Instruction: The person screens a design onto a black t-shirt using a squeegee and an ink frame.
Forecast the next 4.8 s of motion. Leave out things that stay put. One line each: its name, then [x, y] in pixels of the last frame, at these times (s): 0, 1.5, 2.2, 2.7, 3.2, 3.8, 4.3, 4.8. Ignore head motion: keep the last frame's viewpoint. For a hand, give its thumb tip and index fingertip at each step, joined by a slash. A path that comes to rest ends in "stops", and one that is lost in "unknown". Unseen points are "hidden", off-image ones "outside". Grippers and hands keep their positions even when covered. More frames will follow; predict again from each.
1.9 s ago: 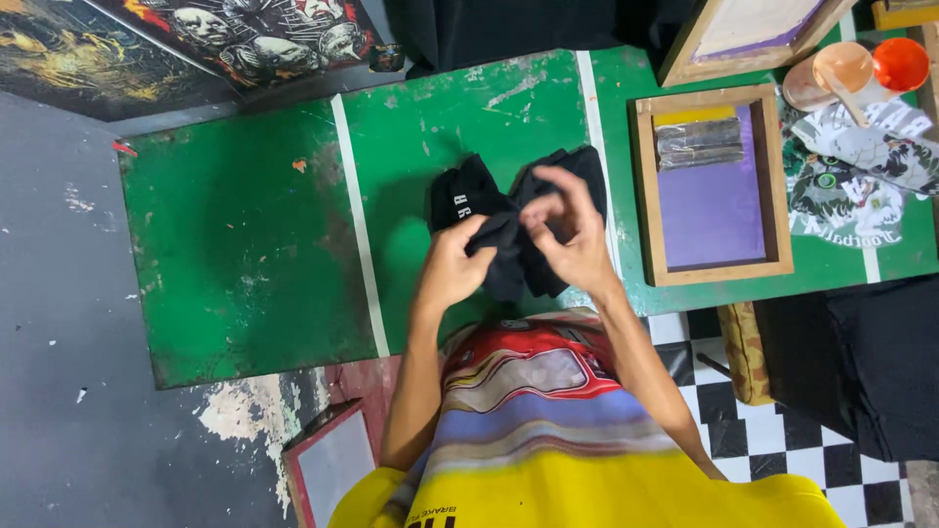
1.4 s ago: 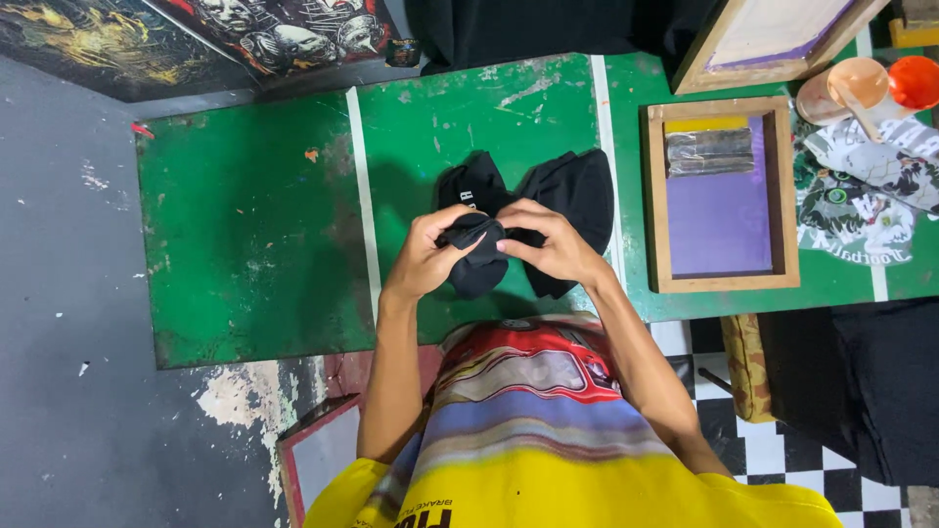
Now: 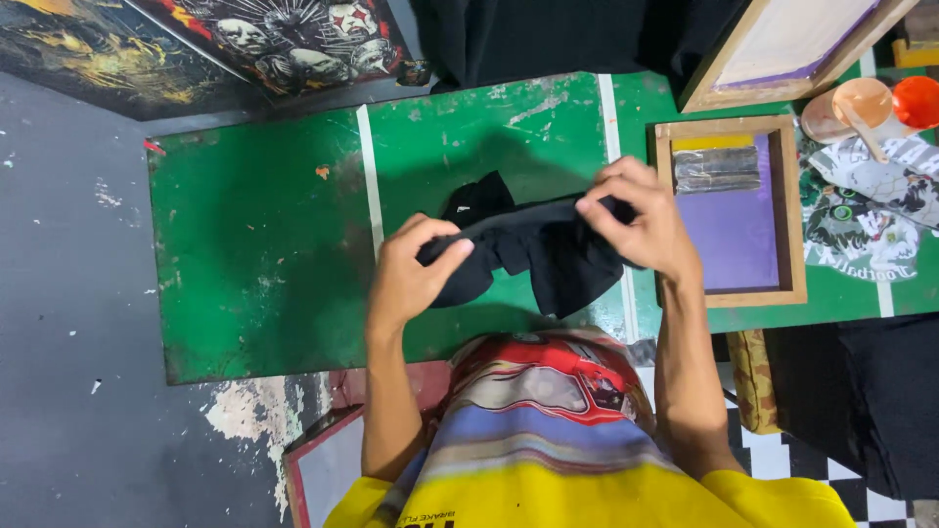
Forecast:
black t-shirt with white lettering: [528, 242] [510, 230] [507, 239] [503, 236] [509, 244] stops
left hand: [461, 241]/[452, 231] [509, 286]/[503, 264] [494, 282]/[481, 273] [496, 263]/[496, 259] [481, 252]/[478, 248] [482, 264]/[476, 264] [510, 272]/[510, 270] [499, 284]/[493, 283]
right hand: [580, 209]/[587, 201] [528, 268]/[527, 261] [530, 282]/[526, 278] [534, 281]/[530, 280] [550, 231]/[543, 223] [556, 258]/[558, 258] [548, 273]/[551, 272] [548, 279]/[551, 276]

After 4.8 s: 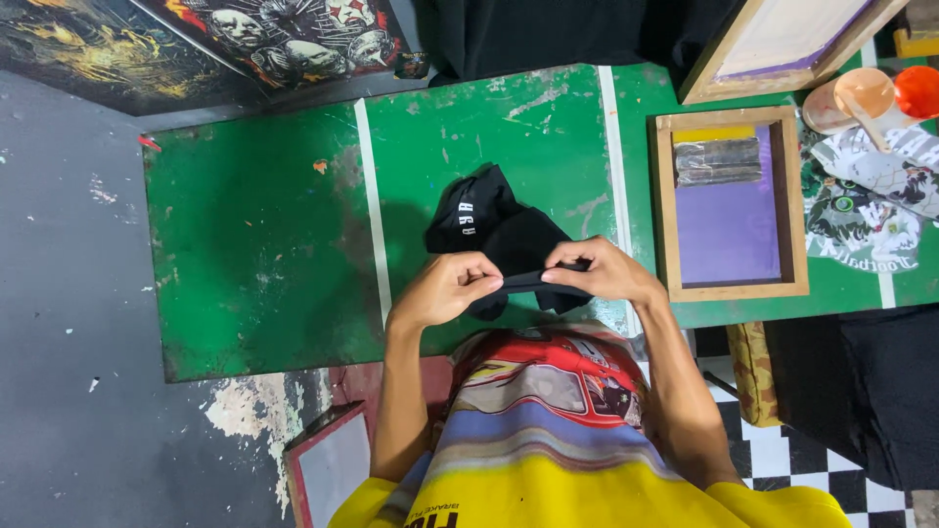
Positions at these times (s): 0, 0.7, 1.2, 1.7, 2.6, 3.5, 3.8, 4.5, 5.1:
black t-shirt with white lettering: [512, 242] [505, 230] [504, 229] [508, 232] [503, 236] [490, 229] [494, 232] [502, 236] [502, 238]
left hand: [498, 284]/[492, 283] [518, 280]/[517, 270] [517, 282]/[520, 268] [494, 271]/[492, 277] [503, 284]/[497, 280] [524, 264]/[510, 264] [500, 241]/[496, 242] [492, 258]/[482, 242] [482, 251]/[469, 255]
right hand: [547, 278]/[550, 275] [528, 279]/[523, 273] [531, 281]/[533, 282] [540, 281]/[543, 284] [534, 278]/[530, 270] [528, 258]/[529, 241] [529, 264]/[530, 258] [544, 268]/[551, 279] [558, 269]/[566, 276]

